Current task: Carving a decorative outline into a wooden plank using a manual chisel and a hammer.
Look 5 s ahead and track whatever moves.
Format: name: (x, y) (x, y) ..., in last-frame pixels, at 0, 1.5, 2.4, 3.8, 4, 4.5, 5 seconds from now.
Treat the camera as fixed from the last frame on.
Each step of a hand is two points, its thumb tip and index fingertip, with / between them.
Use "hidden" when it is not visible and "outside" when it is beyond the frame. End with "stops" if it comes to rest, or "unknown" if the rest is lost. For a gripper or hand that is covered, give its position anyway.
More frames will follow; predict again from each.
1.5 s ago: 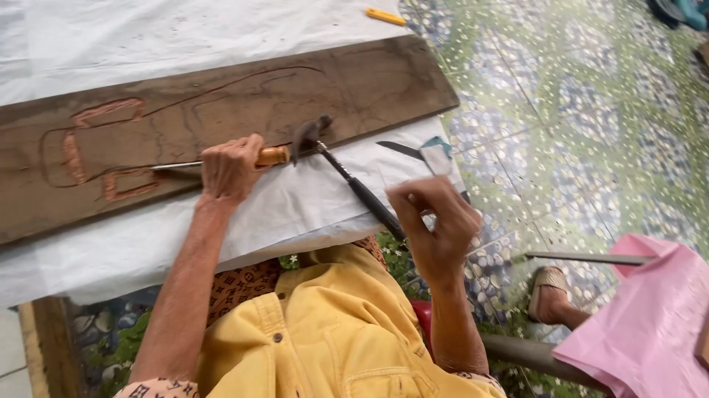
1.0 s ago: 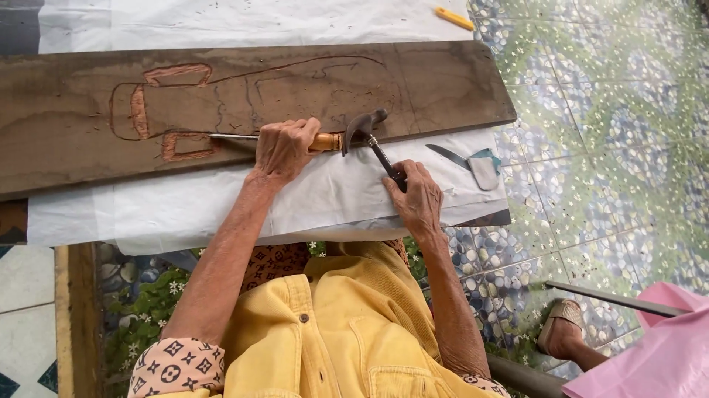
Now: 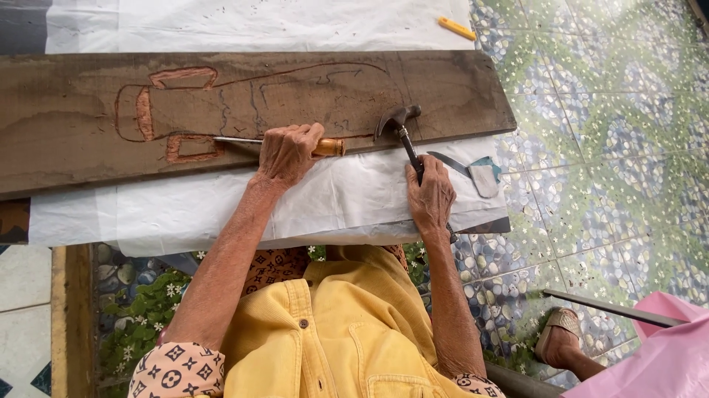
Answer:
wooden-handled chisel: (284, 144) (326, 144) (344, 118) (352, 125) stops
black-handled claw hammer: (414, 161) (409, 157) (402, 154) (411, 138) (414, 132) (418, 136) (398, 136)
left hand: (319, 151)/(313, 144) (370, 148)/(358, 141) (384, 118)/(370, 109) (388, 127)/(367, 113) (381, 124)/(364, 116) (385, 124)/(366, 118) (377, 121)/(364, 116)
right hand: (410, 166)/(417, 163) (403, 164)/(413, 157) (397, 161)/(409, 152) (414, 156)/(402, 144) (419, 151)/(409, 146) (422, 153)/(417, 150) (404, 151)/(394, 149)

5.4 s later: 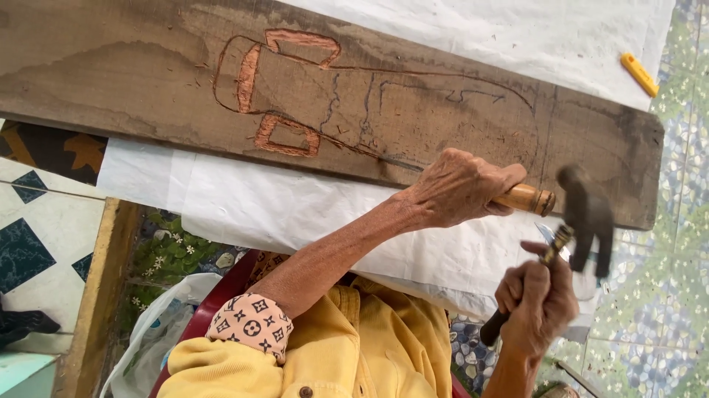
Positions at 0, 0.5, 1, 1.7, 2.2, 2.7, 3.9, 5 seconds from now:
wooden-handled chisel: (472, 182) (470, 180) (459, 174) (451, 168) (447, 163) (443, 165) (289, 159) (265, 174)
black-handled claw hammer: (551, 252) (587, 275) (540, 238) (536, 234) (570, 255) (536, 253) (518, 239) (523, 247)
left hand: (511, 195)/(499, 185) (512, 200)/(497, 181) (505, 185)/(489, 178) (497, 181)/(479, 168) (494, 174)/(477, 162) (494, 181)/(469, 164) (341, 161)/(338, 155) (307, 193)/(310, 185)
right hand: (544, 264)/(525, 250) (570, 283)/(553, 263) (530, 253)/(512, 239) (521, 249)/(504, 240) (550, 265)/(534, 253) (524, 266)/(501, 261) (510, 249)/(515, 242) (515, 255)/(522, 251)

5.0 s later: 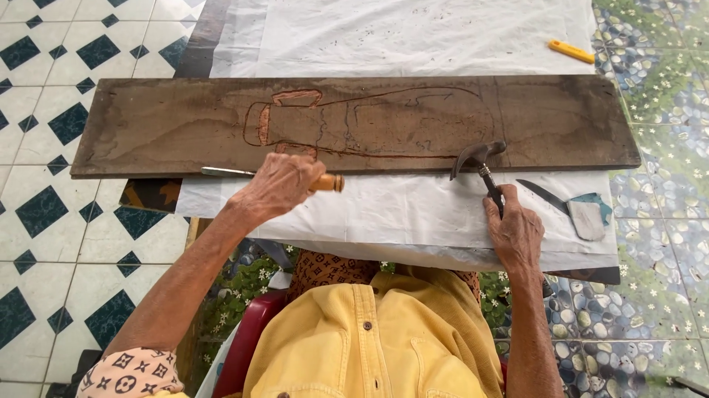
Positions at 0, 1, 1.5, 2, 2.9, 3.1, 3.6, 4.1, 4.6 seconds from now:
wooden-handled chisel: (277, 178) (288, 138) (309, 150) (290, 153) (285, 187) (301, 182) (290, 177) (394, 180) (404, 148)
left hand: (310, 188)/(310, 182) (317, 124)/(313, 123) (339, 155)/(338, 146) (321, 157)/(328, 142) (325, 200)/(330, 153) (344, 193)/(349, 141) (336, 186)/(333, 140) (434, 201)/(430, 182) (446, 158)/(447, 135)

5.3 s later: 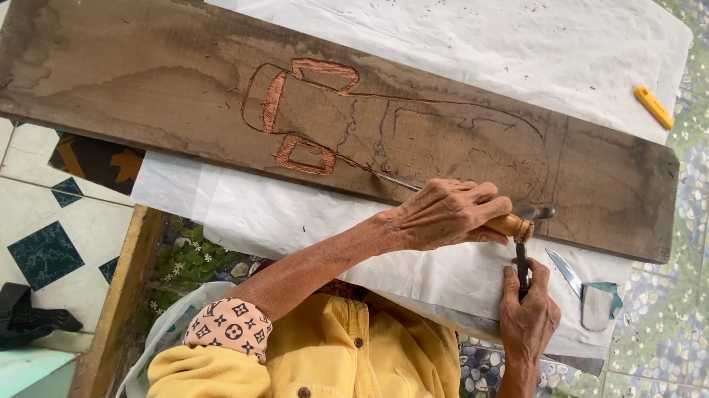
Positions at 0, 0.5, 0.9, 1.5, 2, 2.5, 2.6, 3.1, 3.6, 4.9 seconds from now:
wooden-handled chisel: (454, 205) (465, 200) (453, 194) (452, 192) (481, 219) (488, 209) (489, 204) (493, 193) (481, 200) (480, 206)
black-handled claw hammer: (522, 263) (523, 264) (523, 262) (523, 263) (523, 269) (522, 266) (522, 264) (523, 264) (523, 267) (651, 328)
left hand: (510, 239)/(496, 212) (521, 212)/(515, 206) (500, 183)/(512, 192) (496, 180)/(502, 189) (522, 214)/(529, 222) (517, 192)/(546, 207) (519, 189)/(548, 201) (552, 226)/(557, 189) (552, 239)/(529, 207) (527, 206)/(507, 209)
right hand: (510, 270)/(525, 264) (510, 269)/(527, 263) (509, 269)/(525, 263) (509, 268)/(525, 263) (509, 268)/(524, 260) (508, 267)/(524, 261) (509, 267)/(523, 261) (509, 267)/(525, 261) (511, 268)/(526, 261) (643, 330)/(624, 311)

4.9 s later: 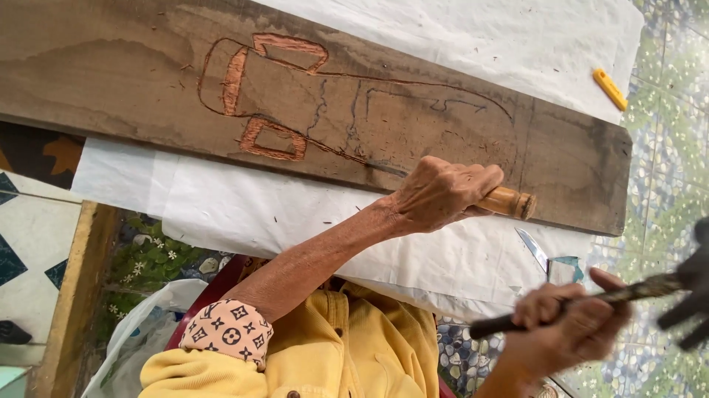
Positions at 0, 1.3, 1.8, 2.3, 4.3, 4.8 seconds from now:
wooden-handled chisel: (454, 188) (430, 175) (426, 170) (423, 172) (372, 278) outside
black-handled claw hammer: (615, 296) (501, 246) (538, 255) (576, 277) (461, 234) (469, 231)
left hand: (499, 186)/(480, 190) (472, 171)/(455, 173) (461, 156)/(452, 165) (477, 184)/(450, 170) (431, 294)/(428, 283) unknown
right hand: (608, 299)/(590, 282) (497, 252)/(481, 237) (520, 262)/(505, 250) (556, 269)/(549, 266) (455, 245)/(462, 236) (462, 242)/(470, 234)

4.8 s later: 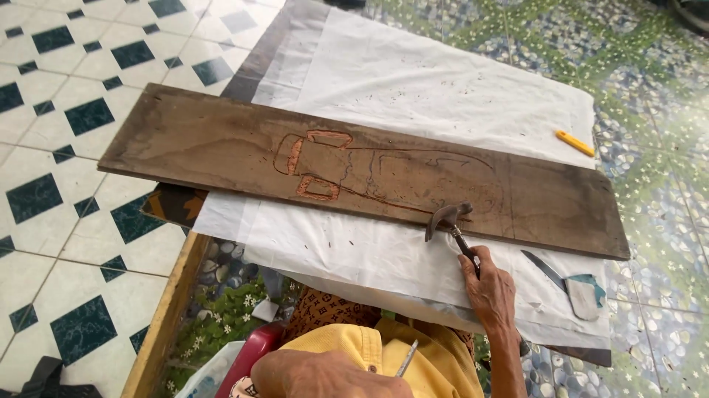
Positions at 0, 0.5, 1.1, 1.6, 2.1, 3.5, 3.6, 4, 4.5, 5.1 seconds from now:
wooden-handled chisel: (379, 310) outside outside (402, 380) outside (93, 197) (89, 204) (141, 189) (447, 214) (438, 197)
black-handled claw hammer: (468, 251) (468, 249) (463, 247) (462, 245) (461, 244) (462, 247) (463, 247) (466, 243) (480, 260) (470, 256)

